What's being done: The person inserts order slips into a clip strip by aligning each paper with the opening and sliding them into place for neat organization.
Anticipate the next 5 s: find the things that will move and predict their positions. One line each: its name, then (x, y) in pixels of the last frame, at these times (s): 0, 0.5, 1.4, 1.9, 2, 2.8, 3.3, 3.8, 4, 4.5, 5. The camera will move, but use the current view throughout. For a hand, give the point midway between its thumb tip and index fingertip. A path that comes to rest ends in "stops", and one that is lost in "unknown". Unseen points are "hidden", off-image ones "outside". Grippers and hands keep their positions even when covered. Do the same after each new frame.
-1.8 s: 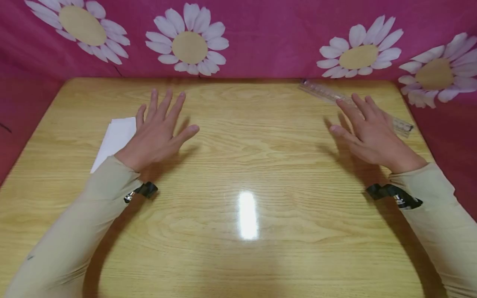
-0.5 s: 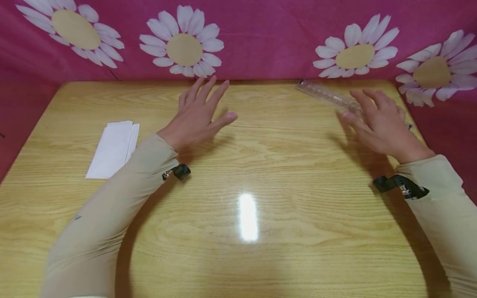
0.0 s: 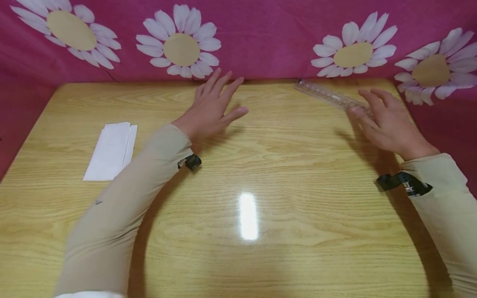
clear plastic clip strip: (352, 105) (352, 105) (352, 105) (349, 102) (349, 103) (341, 103) (334, 106) (332, 109) (330, 110) stops
right hand: (354, 101) (363, 101) (364, 107) (370, 109) (371, 110) (366, 111) (362, 113) (358, 113) stops

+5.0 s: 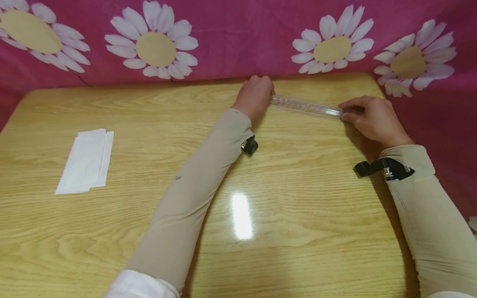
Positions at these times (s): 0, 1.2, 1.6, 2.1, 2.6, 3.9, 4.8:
clear plastic clip strip: (309, 108) (301, 109) (289, 109) (275, 111) (259, 113) (235, 119) (229, 123)
left hand: (272, 95) (261, 100) (250, 103) (238, 107) (224, 112) (199, 120) (192, 124)
right hand: (340, 110) (335, 109) (324, 109) (309, 109) (295, 110) (272, 116) (267, 120)

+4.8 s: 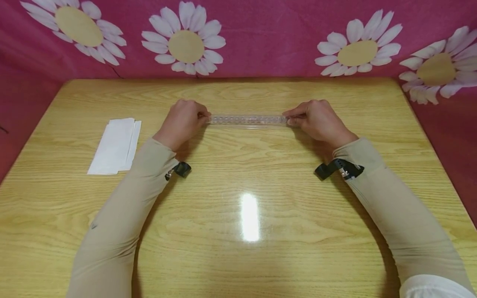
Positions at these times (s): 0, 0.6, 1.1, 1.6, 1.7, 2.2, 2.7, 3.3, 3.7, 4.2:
left hand: (215, 120) (211, 123) (211, 123) (210, 123) (210, 123) (210, 122) (204, 112) (163, 102) (139, 119) (127, 138)
right hand: (287, 120) (284, 123) (286, 124) (291, 124) stops

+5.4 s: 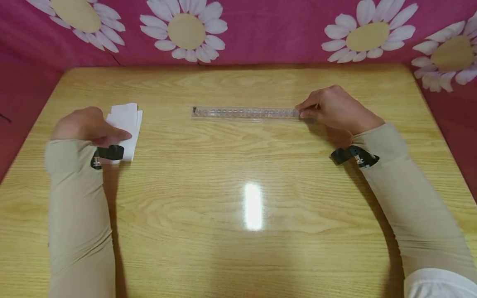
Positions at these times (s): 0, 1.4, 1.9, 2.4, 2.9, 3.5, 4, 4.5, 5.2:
white paper order slip: (118, 129) (122, 123) (131, 117) (133, 108) (141, 105) (156, 98) (167, 93) (178, 92) (199, 97)
left hand: (126, 140) (124, 130) (131, 123) (134, 117) (137, 113) (152, 106) (162, 101) (172, 101) (188, 105)

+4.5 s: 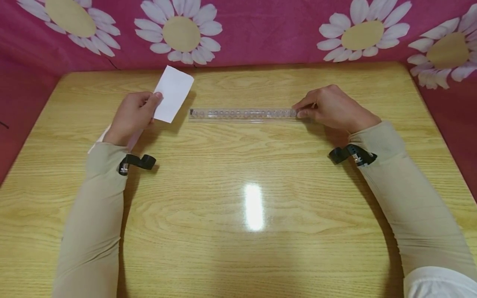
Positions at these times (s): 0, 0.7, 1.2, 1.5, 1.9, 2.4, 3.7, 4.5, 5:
white paper order slip: (172, 94) (191, 99) (203, 101) (212, 107) (223, 115) (235, 122) (268, 139) (283, 142) (291, 141)
left hand: (169, 103) (185, 107) (195, 111) (204, 116) (213, 123) (224, 129) (261, 142) (276, 144) (282, 144)

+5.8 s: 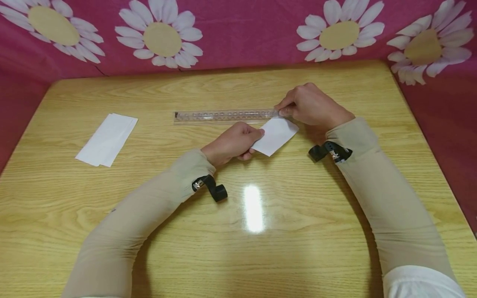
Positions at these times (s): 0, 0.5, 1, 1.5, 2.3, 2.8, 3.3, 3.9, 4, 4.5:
white paper order slip: (274, 135) (279, 134) (281, 133) (285, 132) (290, 132) (291, 131) (289, 129) (284, 129) stops
left hand: (266, 140) (271, 140) (274, 140) (279, 140) (290, 141) (289, 142) (288, 140) (283, 140) stops

